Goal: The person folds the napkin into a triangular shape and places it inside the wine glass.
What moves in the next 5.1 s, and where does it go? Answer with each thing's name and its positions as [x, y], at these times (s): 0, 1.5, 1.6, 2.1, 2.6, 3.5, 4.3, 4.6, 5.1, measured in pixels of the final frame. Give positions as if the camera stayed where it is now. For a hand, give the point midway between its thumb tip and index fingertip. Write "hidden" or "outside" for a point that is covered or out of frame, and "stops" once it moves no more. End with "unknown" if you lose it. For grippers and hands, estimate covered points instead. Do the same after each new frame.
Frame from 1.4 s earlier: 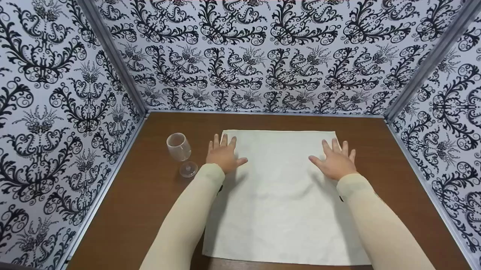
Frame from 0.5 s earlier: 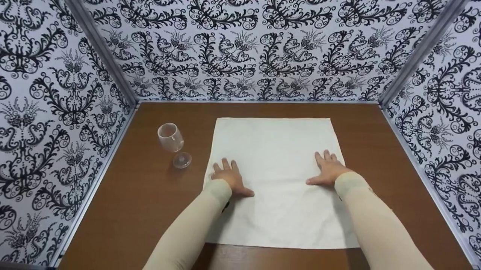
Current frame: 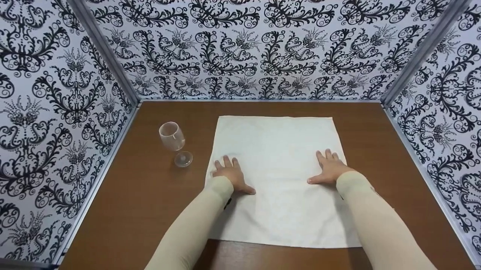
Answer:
white cloth napkin: [277, 175] [279, 168] stops
left hand: [246, 176] [245, 165] [244, 165] [248, 178] [248, 179] [246, 173] [245, 170] stops

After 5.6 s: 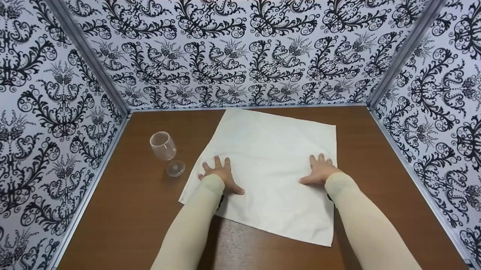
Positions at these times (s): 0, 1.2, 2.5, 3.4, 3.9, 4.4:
right hand: [307, 169] [314, 163] [315, 168] [320, 175] [322, 166] unknown

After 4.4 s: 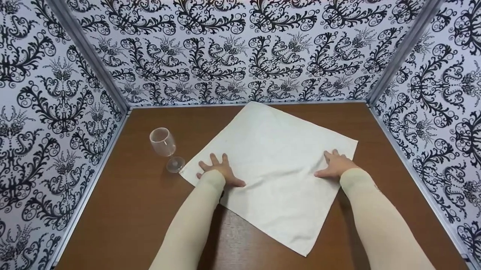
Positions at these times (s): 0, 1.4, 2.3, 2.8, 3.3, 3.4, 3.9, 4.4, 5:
left hand: [236, 170] [235, 168] [228, 164] [227, 165] [226, 162] [226, 163] [231, 167] unknown

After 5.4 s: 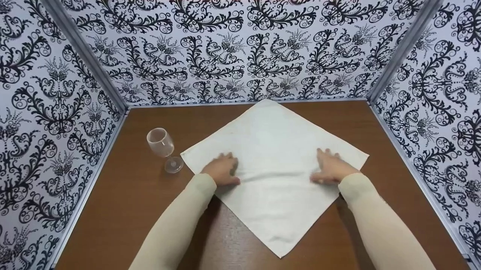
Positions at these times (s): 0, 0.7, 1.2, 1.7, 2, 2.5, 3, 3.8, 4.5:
white cloth napkin: [274, 167] [274, 168] [274, 168] [274, 167] [274, 164] [274, 159] stops
left hand: [240, 173] [251, 202] [251, 201] [251, 199] [249, 196] [243, 183] [240, 172] [246, 187] [247, 181]
right hand: [316, 166] [306, 200] [309, 200] [306, 197] [306, 195] [312, 184] [309, 170] [302, 186] [306, 174]

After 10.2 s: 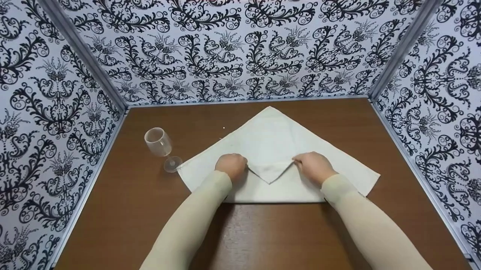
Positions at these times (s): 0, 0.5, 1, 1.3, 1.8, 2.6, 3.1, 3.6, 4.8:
white cloth napkin: [274, 165] [273, 164] [274, 165] [274, 169] [275, 168] [275, 172] [276, 172] [276, 174] [276, 176]

